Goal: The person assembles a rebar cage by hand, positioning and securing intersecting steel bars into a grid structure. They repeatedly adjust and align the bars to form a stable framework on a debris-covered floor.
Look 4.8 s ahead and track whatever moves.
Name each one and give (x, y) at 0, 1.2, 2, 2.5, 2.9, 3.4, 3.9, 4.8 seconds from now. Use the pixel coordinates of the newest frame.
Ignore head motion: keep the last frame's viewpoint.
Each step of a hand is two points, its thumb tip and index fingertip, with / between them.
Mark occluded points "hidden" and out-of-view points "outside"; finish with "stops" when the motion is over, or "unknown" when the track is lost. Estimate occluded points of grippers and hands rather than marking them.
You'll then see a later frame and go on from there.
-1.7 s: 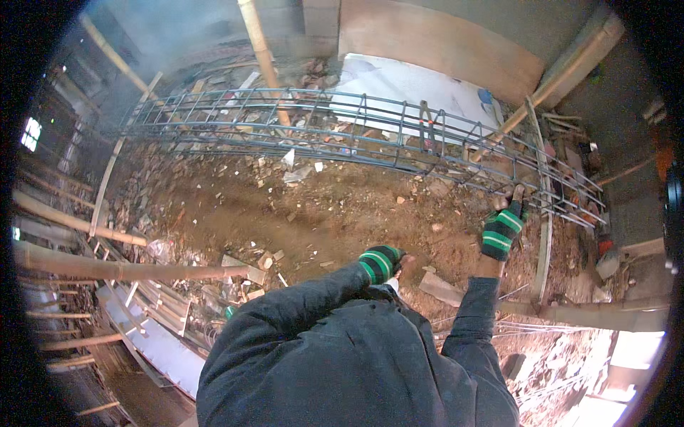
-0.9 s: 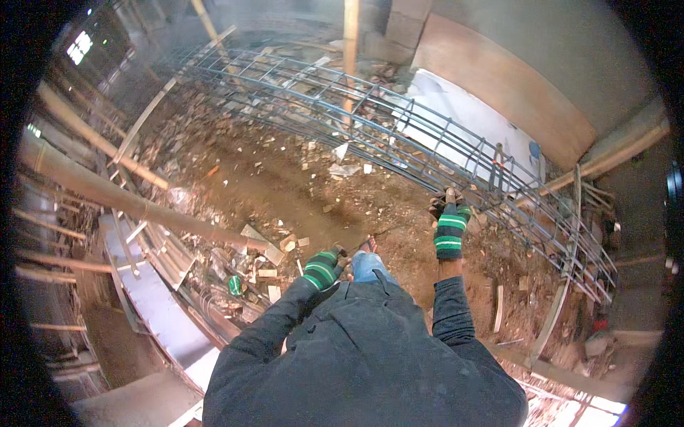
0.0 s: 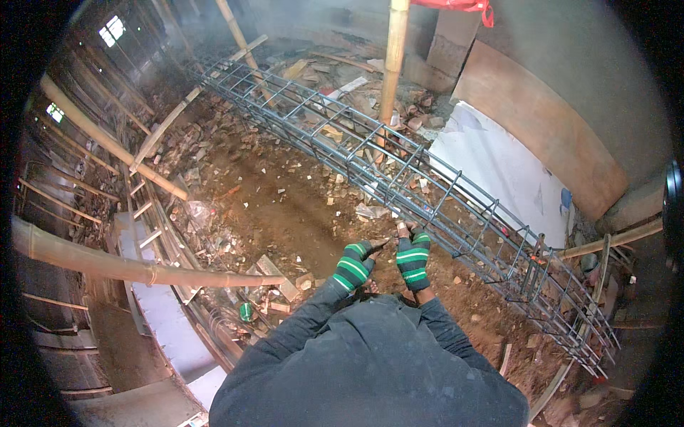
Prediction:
thin tie wire: (383, 243) hidden hidden hidden hidden (401, 188) (403, 188) (406, 180)
left hand: (377, 254)/(385, 239) (380, 190)/(381, 184) (384, 188)/(383, 185) (394, 194)/(392, 193) (396, 196)/(404, 192) (393, 195)/(398, 192) (389, 197)/(396, 193) (391, 190)/(392, 188)
right hand: (400, 225)/(399, 225) (411, 176)/(413, 176) (407, 159)/(403, 158) (417, 165)/(417, 163) (406, 180)/(410, 176) (409, 196)/(413, 187) (409, 191)/(417, 177) (409, 172)/(412, 173)

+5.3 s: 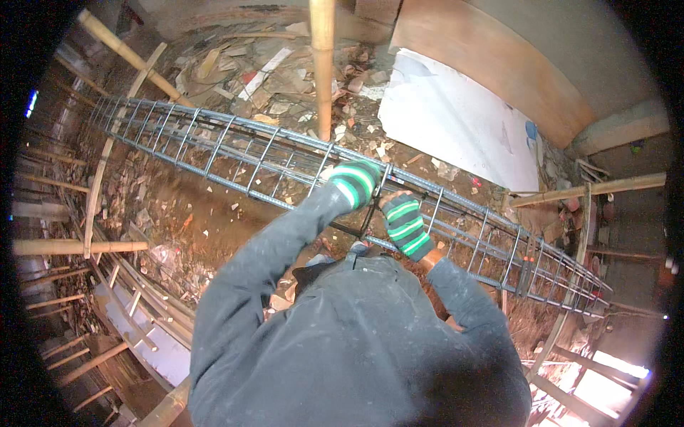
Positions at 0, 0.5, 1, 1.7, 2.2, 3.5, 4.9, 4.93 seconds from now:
steel pincers with dark handles: (528, 265) (528, 265) (528, 265) (531, 256) (538, 232) (392, 195) (436, 223) (436, 222)
thin tie wire: (381, 188) (444, 121) (396, 179) hidden hidden hidden hidden hidden
left hand: (367, 187)/(367, 183) (436, 178)/(440, 174) (405, 177)/(410, 163) (310, 170)/(307, 161) (318, 170)/(310, 165) (323, 165)/(314, 168) stops
right hand: (382, 208)/(385, 198) (382, 200)/(387, 193) (387, 201)/(392, 195) (524, 259)/(530, 267) (533, 254)/(546, 236) (430, 190)/(435, 184) (455, 229)/(457, 220) (456, 228)/(457, 218)

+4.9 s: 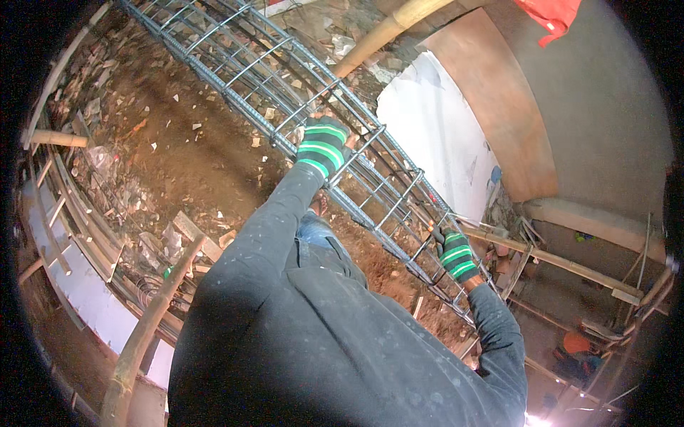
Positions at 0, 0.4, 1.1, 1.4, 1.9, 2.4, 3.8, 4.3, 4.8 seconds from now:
steel pincers with dark handles: (434, 234) (437, 218) (434, 205) (436, 213) (452, 228) (454, 216) (455, 230) (451, 227) (458, 226)
left hand: (355, 138)/(340, 134) (357, 137)/(342, 130) (355, 136)/(343, 131) (365, 146)/(359, 128) (446, 221)/(467, 202) (441, 217)/(452, 199) (448, 214)/(446, 211) (438, 222)/(443, 214) (451, 223)/(457, 210)
right hand: (439, 242)/(442, 234) (451, 232)/(448, 225) (447, 221)/(460, 215) (444, 227)/(455, 235) (451, 258)/(459, 227) (467, 222)/(468, 206) (455, 244)/(464, 203) (456, 235)/(455, 231) (445, 237)/(447, 244)

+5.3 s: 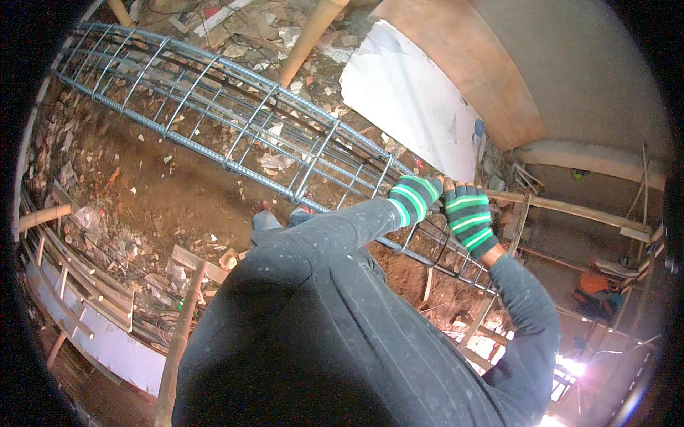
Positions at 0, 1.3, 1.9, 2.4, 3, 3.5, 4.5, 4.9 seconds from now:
steel pincers with dark handles: (442, 205) (437, 215) (439, 223) (429, 241) (417, 241) (424, 228) (395, 238) (460, 257)
left hand: (427, 196)/(434, 183) (422, 212)/(434, 193) (432, 211)/(443, 192) (421, 223)/(434, 204) (405, 236)/(423, 217) (410, 231)/(432, 210) (392, 238)/(386, 237) (427, 207)/(424, 201)
right hand: (450, 200)/(451, 180) (446, 218)/(445, 204) (437, 233)/(442, 206) (422, 233)/(420, 245) (405, 240)/(404, 255) (410, 236)/(404, 244) (379, 258)/(369, 260) (441, 265)/(436, 261)

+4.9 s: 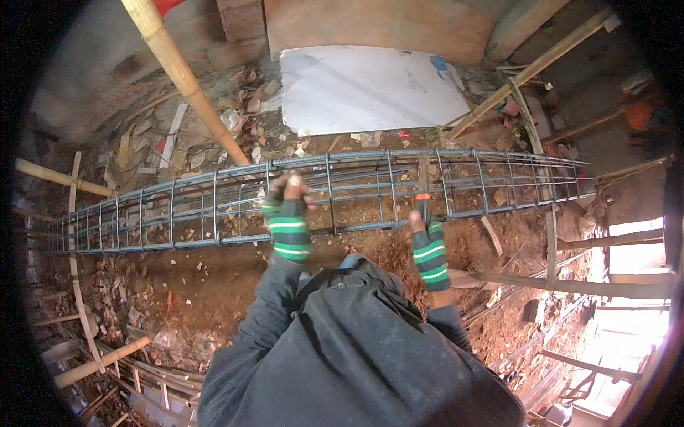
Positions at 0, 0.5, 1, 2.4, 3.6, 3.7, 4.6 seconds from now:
steel pincers with dark handles: (423, 195) (427, 172) (422, 167) stops
left hand: (296, 181)/(297, 178) (307, 236)/(301, 234) (317, 216)/(315, 209) (332, 203)/(330, 205) (325, 197)/(319, 195) (326, 197)/(322, 199) (323, 214)/(331, 214)
right hand: (410, 219)/(411, 217) (421, 198)/(438, 174) (394, 187)/(397, 176) (324, 190)/(325, 180) (332, 173)/(327, 161) (340, 184)/(334, 174) (353, 192)/(344, 186)

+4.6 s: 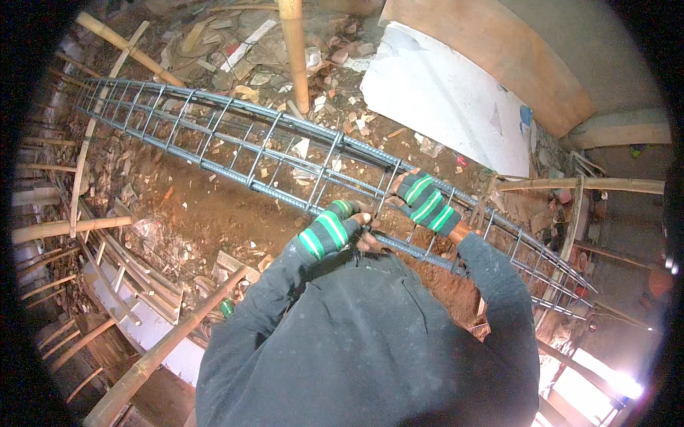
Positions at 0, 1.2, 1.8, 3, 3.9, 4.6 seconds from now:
steel pincers with dark handles: (477, 216) (477, 216) (474, 226) (418, 208) (419, 211) (422, 235)
left hand: (367, 214)/(373, 216) (394, 151)/(389, 137) (299, 164)/(293, 152) (330, 176)/(325, 165) (333, 179)/(328, 170) (335, 178)/(330, 171)
right hand: (402, 205)/(397, 195) (386, 200)/(392, 199) (465, 236)/(483, 235) (443, 224)/(441, 215) (447, 225)/(444, 213) (428, 256)/(435, 256)

